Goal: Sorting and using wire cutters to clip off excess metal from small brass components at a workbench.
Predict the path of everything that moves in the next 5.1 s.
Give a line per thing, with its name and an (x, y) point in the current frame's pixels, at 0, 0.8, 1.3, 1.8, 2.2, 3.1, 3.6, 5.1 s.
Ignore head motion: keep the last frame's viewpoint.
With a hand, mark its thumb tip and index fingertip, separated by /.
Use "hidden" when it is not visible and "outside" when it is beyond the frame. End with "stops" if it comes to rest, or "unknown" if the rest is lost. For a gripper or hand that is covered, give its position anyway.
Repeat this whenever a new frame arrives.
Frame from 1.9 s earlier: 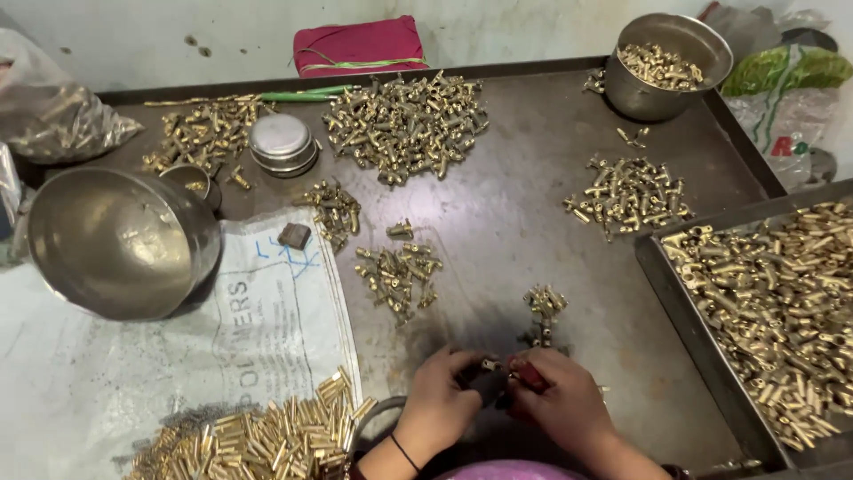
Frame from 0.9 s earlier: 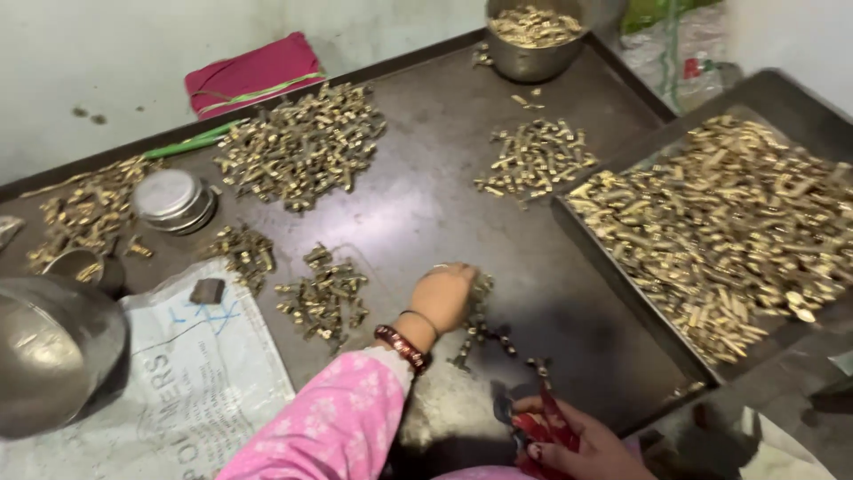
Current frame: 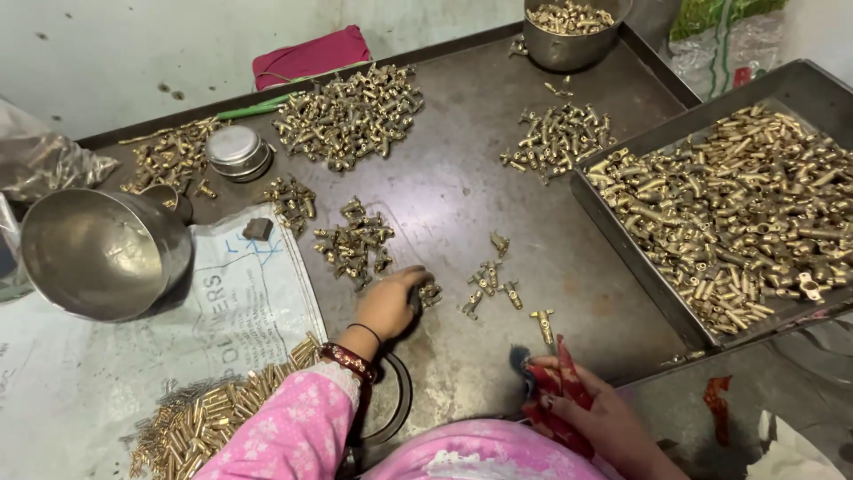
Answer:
red cloth-wrapped hand tool: (560, 397) (558, 395) (485, 352) (443, 374) (411, 361) (397, 380) (401, 349) (422, 346)
small brass component: (429, 292) (431, 298) (412, 323) (388, 356) (360, 351) (357, 340) (371, 339) hidden
left hand: (412, 294)/(429, 277) (388, 304)/(400, 281) (369, 367)/(367, 348) (369, 365)/(375, 345) (350, 309)/(373, 302) (337, 293)/(342, 234) (337, 298)/(344, 247) (376, 332)/(384, 293)
right hand: (551, 400)/(539, 365) (555, 381)/(547, 350) (472, 346)/(458, 330) (427, 387)/(417, 378) (410, 379)/(416, 358) (371, 404)/(375, 416) (393, 361)/(408, 360) (407, 345)/(417, 338)

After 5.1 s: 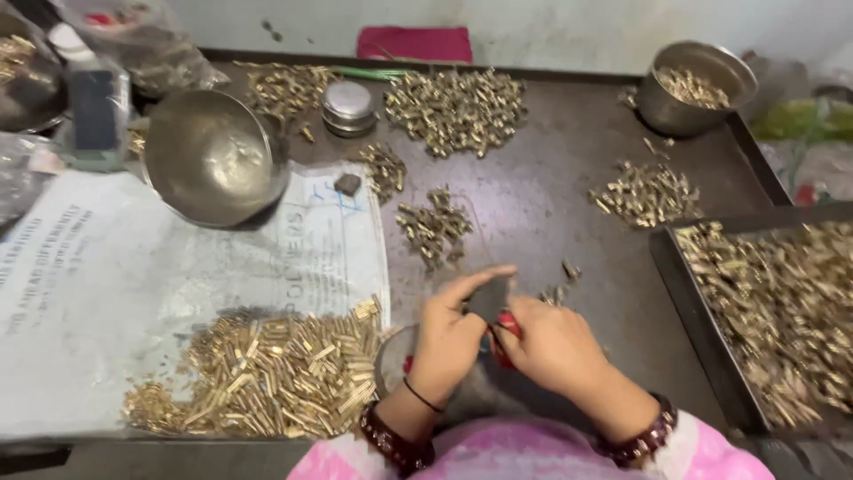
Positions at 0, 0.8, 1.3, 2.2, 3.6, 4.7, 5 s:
red cloth-wrapped hand tool: (505, 336) (612, 353) (615, 358) (609, 346) (552, 324) (596, 387) (616, 398)
small brass component: (570, 271) (570, 271) (570, 271) (570, 271) (570, 271) (570, 271) (563, 250)
left hand: (482, 307)/(505, 273) (463, 310)/(472, 294) (501, 325)/(510, 315) (526, 306)/(523, 310) (517, 280)/(537, 271) (539, 240)/(561, 230) (552, 257)/(566, 246)
right hand: (493, 330)/(499, 327) (594, 337)/(575, 328) (608, 339)/(590, 325) (611, 313)/(599, 308) (523, 334)/(530, 314) (575, 382)/(565, 374) (610, 402)/(598, 358)

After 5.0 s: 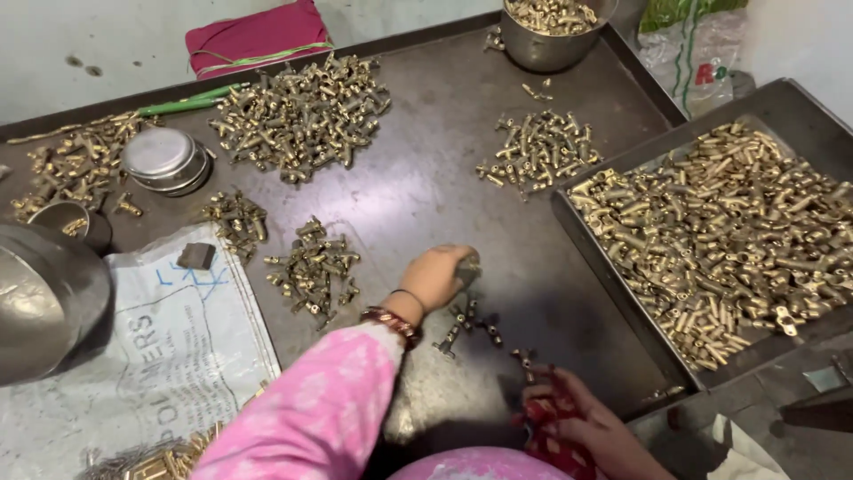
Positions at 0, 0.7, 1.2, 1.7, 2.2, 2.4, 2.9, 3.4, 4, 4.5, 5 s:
red cloth-wrapped hand tool: (557, 424) (527, 452) (477, 464) (499, 453) (492, 426) (492, 423) outside outside (406, 472) (414, 416) (546, 428)
small brass component: (469, 265) (355, 419) (387, 404) (405, 395) (429, 382) (421, 363) (372, 447) outside (368, 434) (388, 388) hidden
left hand: (461, 275)/(473, 258) (324, 438)/(327, 412) (340, 435)/(347, 409) (426, 394)/(409, 372) (406, 371)/(416, 335) (422, 383)/(418, 342) (384, 345)/(423, 325) (368, 380)/(406, 355) (352, 361)/(379, 325) (370, 379)/(385, 343) (330, 414)/(342, 388)
right hand: (550, 433)/(532, 378) (521, 459)/(504, 421) (477, 474)/(454, 446) (497, 457)/(471, 425) (483, 418)/(465, 410) (480, 417)/(460, 405) (398, 460)/(388, 450) outside outside (401, 422)/(400, 425) (513, 409)/(495, 410)

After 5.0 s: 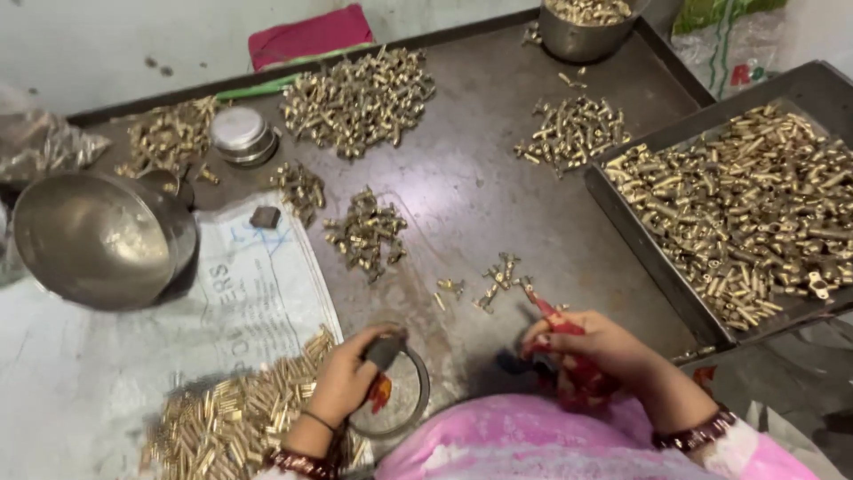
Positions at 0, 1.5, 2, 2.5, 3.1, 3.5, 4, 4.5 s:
red cloth-wrapped hand tool: (573, 357) (530, 342) (513, 338) (475, 335) (416, 316) (388, 217) (526, 309) (576, 383)
small brass component: hidden hidden (433, 351) (402, 309) hidden hidden hidden hidden
left hand: (377, 340)/(387, 322) (486, 333)/(486, 328) (454, 314)/(464, 273) (391, 272)/(392, 251) (391, 273)/(419, 265) (343, 276)/(354, 264) (402, 289)/(414, 263) (423, 300)/(417, 285)
right hand: (544, 340)/(526, 343) (526, 322)/(514, 306) (488, 309)/(480, 291) (455, 329)/(449, 318) (407, 332)/(401, 307) (371, 211)/(376, 201) (510, 284)/(507, 291) (580, 389)/(564, 346)

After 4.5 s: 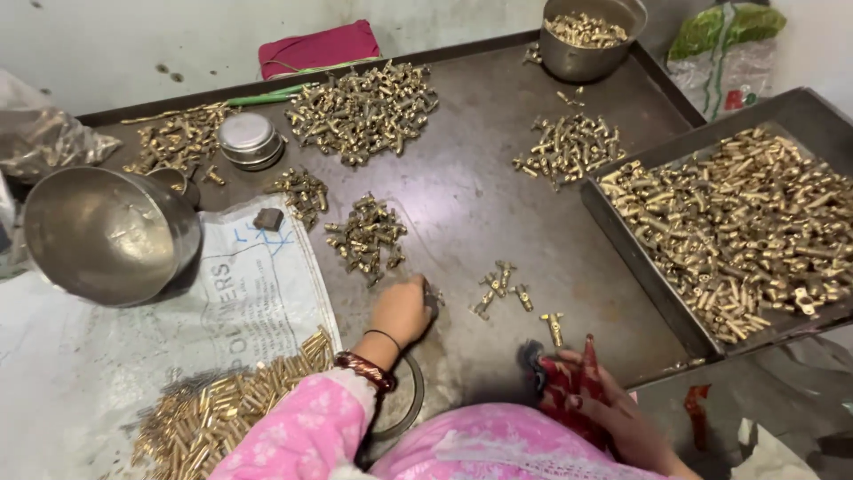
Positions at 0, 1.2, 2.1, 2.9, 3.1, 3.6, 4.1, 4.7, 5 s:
red cloth-wrapped hand tool: (573, 393) (444, 369) (457, 393) (481, 458) (454, 359) (513, 384) (514, 384) (488, 350) (503, 350)
small brass component: (435, 296) hidden (407, 351) (432, 332) (436, 328) hidden hidden (441, 390) (432, 376)
small brass pin: hidden hidden hidden (366, 339) (366, 339) (366, 339) (371, 323) (403, 329) (424, 333)
left hand: (423, 307)/(418, 292) (418, 370)/(438, 339) (410, 307)/(424, 249) (445, 384)/(462, 383) (410, 338)/(416, 307) (332, 334)/(347, 319) (368, 328)/(372, 318) (457, 348)/(464, 356) (464, 351)/(464, 346)
right hand: (577, 398)/(561, 356) (442, 381)/(442, 360) (427, 366)/(441, 359) (434, 422)/(426, 431) (436, 353)/(436, 347) (489, 382)/(472, 379) (498, 383)/(484, 385) (487, 350)/(484, 327) (488, 339)/(480, 330)

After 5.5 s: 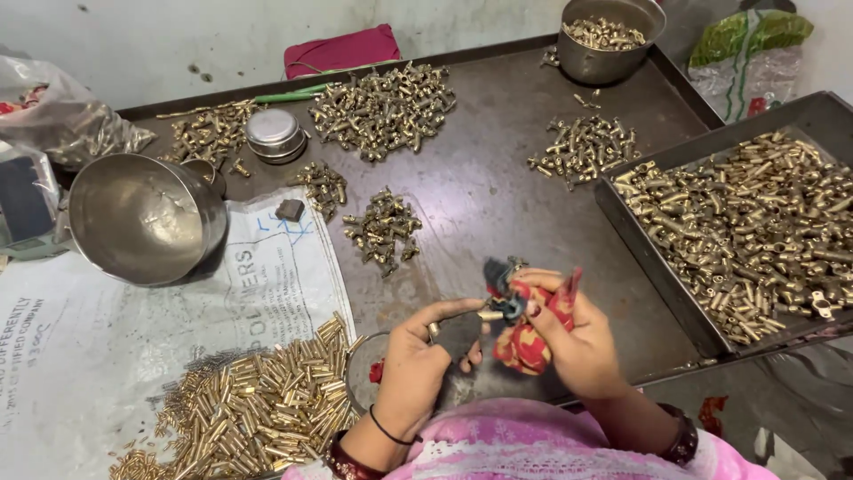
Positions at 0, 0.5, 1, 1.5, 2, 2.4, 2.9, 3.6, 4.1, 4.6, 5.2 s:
red cloth-wrapped hand tool: (536, 327) (514, 338) (522, 326) (504, 332) (466, 314) (427, 263) (524, 308) (578, 392) (560, 380) (504, 355) (474, 395)
small brass component: (433, 329) (439, 334) (412, 326) (429, 324) (432, 309) (401, 261) hidden hidden hidden hidden hidden
small brass pin: (489, 315) (474, 312) (458, 310) (459, 317) hidden hidden hidden hidden hidden hidden hidden
left hand: (467, 327)/(479, 305) (471, 341)/(472, 320) (439, 318)/(451, 301) (424, 294)/(436, 286) (413, 301)/(432, 277) (391, 306)/(397, 278) (409, 301)/(421, 277) (486, 310)/(482, 281) (408, 348)/(422, 325) (406, 322)/(408, 295) (398, 239)/(442, 214)
right hand: (535, 303)/(521, 281) (497, 314)/(486, 303) (510, 308)/(501, 299) (478, 324)/(469, 321) (450, 319)/(449, 303) (418, 265)/(410, 248) (505, 288)/(497, 285) (588, 395)/(562, 361) (569, 390)/(563, 358) (488, 339)/(471, 321) (427, 366)/(424, 368)

